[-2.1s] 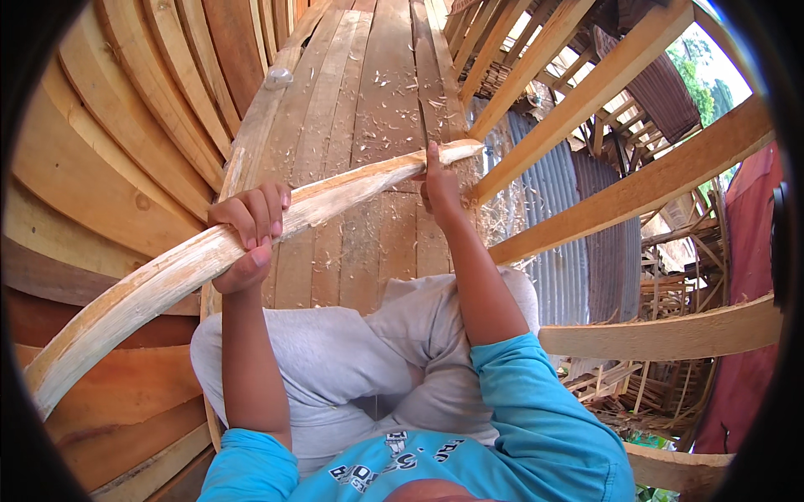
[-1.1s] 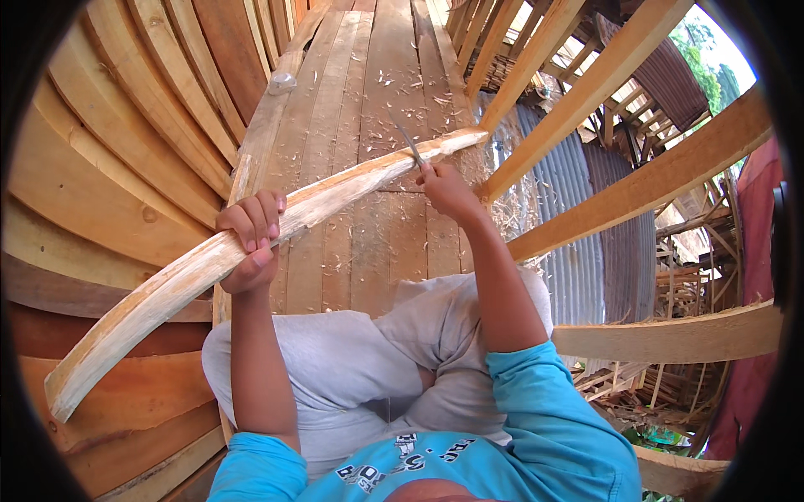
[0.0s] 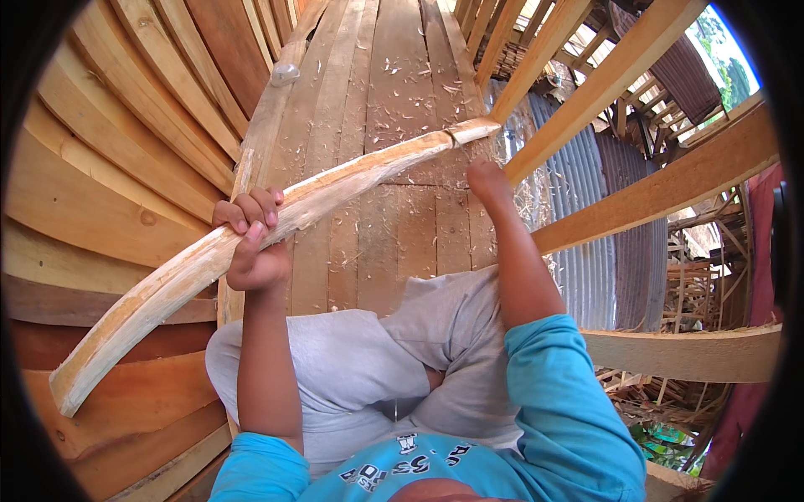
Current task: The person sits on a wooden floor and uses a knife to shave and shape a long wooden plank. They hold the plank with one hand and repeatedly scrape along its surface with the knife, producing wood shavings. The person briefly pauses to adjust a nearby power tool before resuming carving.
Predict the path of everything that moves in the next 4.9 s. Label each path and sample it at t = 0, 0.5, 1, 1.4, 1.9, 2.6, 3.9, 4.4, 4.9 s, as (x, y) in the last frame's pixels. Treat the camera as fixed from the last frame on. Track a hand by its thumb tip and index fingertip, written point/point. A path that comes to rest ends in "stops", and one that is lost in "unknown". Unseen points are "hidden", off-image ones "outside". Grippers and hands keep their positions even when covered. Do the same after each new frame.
long pale wooden plank: (299, 205) (297, 207) (301, 205) (302, 205) (293, 210) (277, 208) (276, 202) (289, 196) (295, 193)
knife with dark handle: (454, 141) (416, 154) (450, 142) (430, 150) (378, 161) (429, 138) (437, 134) (410, 136) (434, 132)
left hand: (258, 235)/(237, 232) (254, 232)/(236, 230) (258, 227)/(238, 223) (255, 225)/(235, 222) (253, 229)/(236, 228) (255, 200)/(240, 204) (231, 220)/(218, 205) (243, 215)/(223, 203) (244, 209)/(229, 208)
right hand: (461, 158)/(463, 173) (443, 159)/(441, 175) (457, 161)/(454, 175) (452, 156)/(449, 174) (414, 165)/(416, 182) (426, 142)/(421, 172) (453, 139)/(445, 157) (416, 143)/(435, 165) (437, 132)/(457, 161)

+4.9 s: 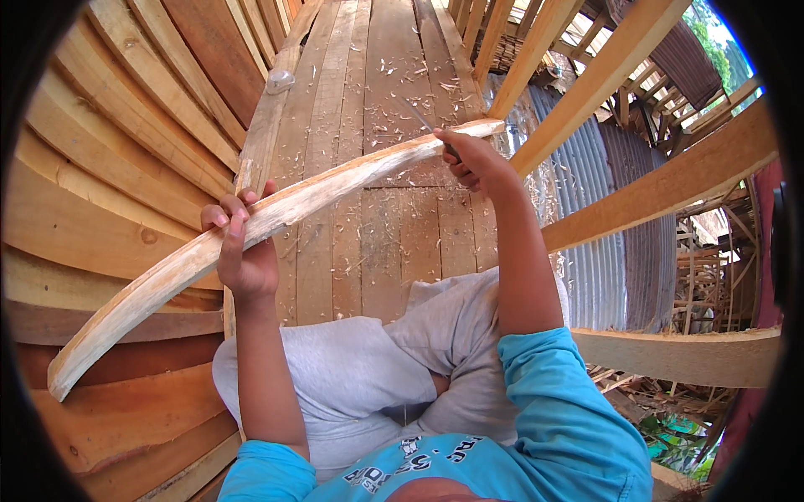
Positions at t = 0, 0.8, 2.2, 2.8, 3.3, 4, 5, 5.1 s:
long pale wooden plank: (291, 203) (279, 210) (272, 213) (270, 215) (266, 217) (277, 210) (284, 201) (283, 199)
knife with dark handle: (435, 132) (462, 214) (406, 171) (377, 210) (414, 191) (425, 153) (445, 158) (422, 163)
left hand: (240, 222)/(225, 222) (240, 218)/(226, 220) (246, 218)/(228, 219) (245, 220)/(224, 220) (243, 217)/(229, 218) (245, 213)/(231, 214) (256, 204)/(237, 198) (254, 200)/(235, 195)
right hand: (438, 132)/(460, 160) (488, 225)/(490, 218) (414, 194)/(411, 185) (402, 202)/(397, 194) (430, 190)/(447, 204) (448, 149)/(449, 182) (441, 185)/(449, 178) (432, 191)/(440, 185)

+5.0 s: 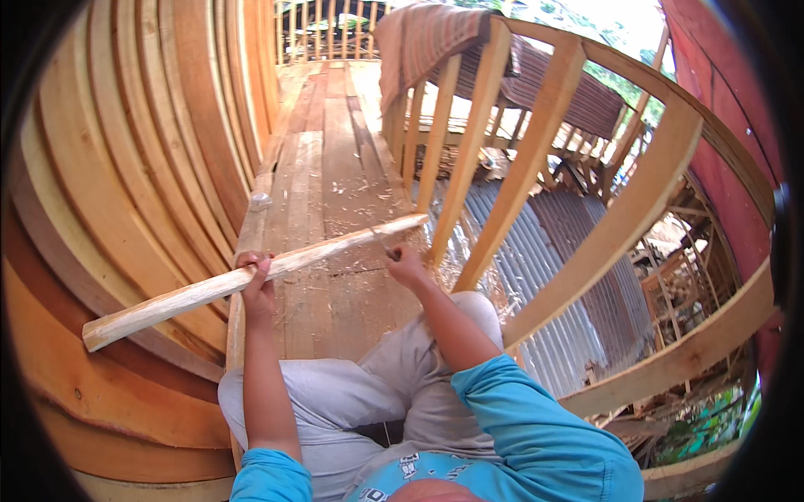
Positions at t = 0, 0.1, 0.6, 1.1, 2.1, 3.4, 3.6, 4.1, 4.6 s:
long pale wooden plank: (281, 264) (284, 264) (301, 256) (290, 251) (282, 251) (281, 251) (282, 251) (280, 261) (274, 271)
knife with dark handle: (382, 242) (367, 247) (355, 252) (337, 249) (368, 240) (355, 242) (340, 248) (360, 241) (312, 251)
left hand: (265, 264)/(252, 260) (263, 263)/(251, 259) (258, 272)/(247, 272) (260, 277)/(247, 278) (263, 276)/(250, 275) (261, 275)/(249, 276) (262, 274)/(249, 276) (262, 271)/(251, 271) (251, 273)/(245, 272)
right hand: (383, 261)/(388, 256) (377, 266)/(382, 261) (359, 271)/(365, 274) (358, 247)/(361, 265) (373, 244)/(377, 263) (366, 243)/(368, 259) (355, 243)/(360, 260) (374, 243)/(371, 259) (342, 249)/(348, 264)

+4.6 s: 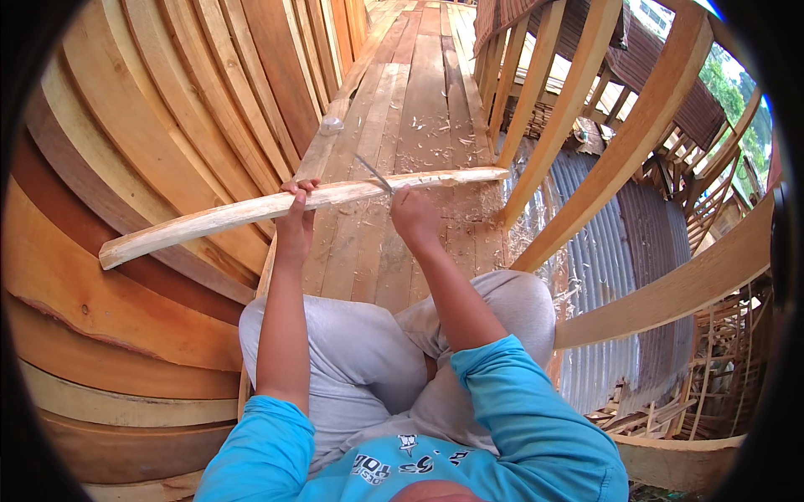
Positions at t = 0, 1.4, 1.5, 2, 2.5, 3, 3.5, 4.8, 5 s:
long pale wooden plank: (319, 196) (304, 213) stops
knife with dark handle: (383, 181) (468, 191) stops
left hand: (303, 194)/(297, 191) (237, 361)/(242, 356) (239, 397)/(244, 390) (268, 479)/(268, 449) (271, 483)/(265, 450) (270, 477)/(261, 446) (267, 474)/(263, 445) (264, 453)/(256, 427) (256, 451)/(237, 430)
right hand: (416, 186)/(420, 203) (451, 211)/(450, 215) stops

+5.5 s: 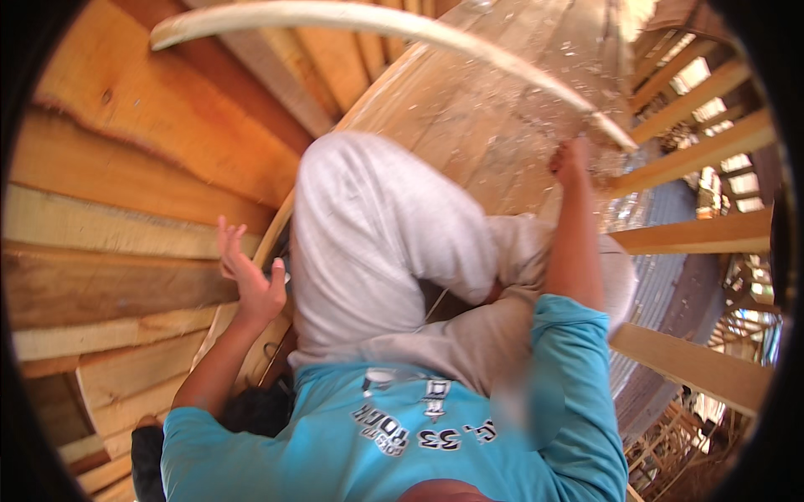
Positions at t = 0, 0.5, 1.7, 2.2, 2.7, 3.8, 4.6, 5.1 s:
long pale wooden plank: (446, 36) (446, 36) (477, 56) stops
knife with dark handle: (585, 125) (624, 119) (562, 102) (552, 98) (542, 99) (558, 106) (574, 107) (564, 106)
left hand: (270, 259)/(243, 225) (577, 182)/(583, 181) (468, 44)/(453, 41) (469, 47)/(453, 41) stops
right hand: (574, 135)/(567, 147) (622, 122)/(610, 132) (565, 119)/(564, 125) (561, 114)/(563, 129) (554, 118)/(556, 127) (568, 113)/(561, 131) (580, 119)/(591, 127) (572, 130)/(579, 134)

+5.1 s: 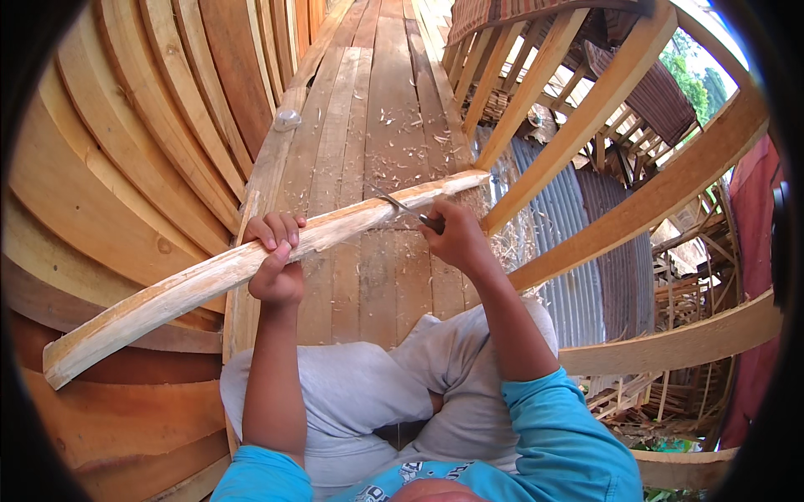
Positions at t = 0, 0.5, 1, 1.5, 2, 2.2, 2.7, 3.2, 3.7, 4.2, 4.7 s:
long pale wooden plank: (299, 238) (297, 238) (300, 239) (301, 239) (298, 236) (292, 243) (292, 242) (291, 243) (300, 238) (290, 243) (284, 246)
knife with dark handle: (404, 208) (384, 202) (394, 205) (406, 201) (411, 197) (402, 203) (426, 194) (414, 200) (426, 195) (392, 208) (385, 209)
left hand: (287, 251)/(269, 246) (282, 251)/(264, 246) (281, 252)/(263, 245) (288, 255)/(269, 248) (293, 245)/(274, 238) (290, 248)/(270, 242) (301, 242)/(281, 238) (294, 248)/(273, 244) (296, 251)/(275, 245) (285, 250)/(266, 245) (280, 255)/(261, 251)
right hand: (423, 228)/(431, 226) (409, 205)/(415, 227) (422, 205)/(426, 224) (428, 201)/(429, 219) (430, 201)/(429, 219) (418, 204)/(422, 219) (437, 197)/(442, 211) (427, 204)/(430, 218) (439, 198)/(440, 216) (415, 207)/(420, 223) (411, 206)/(415, 222)

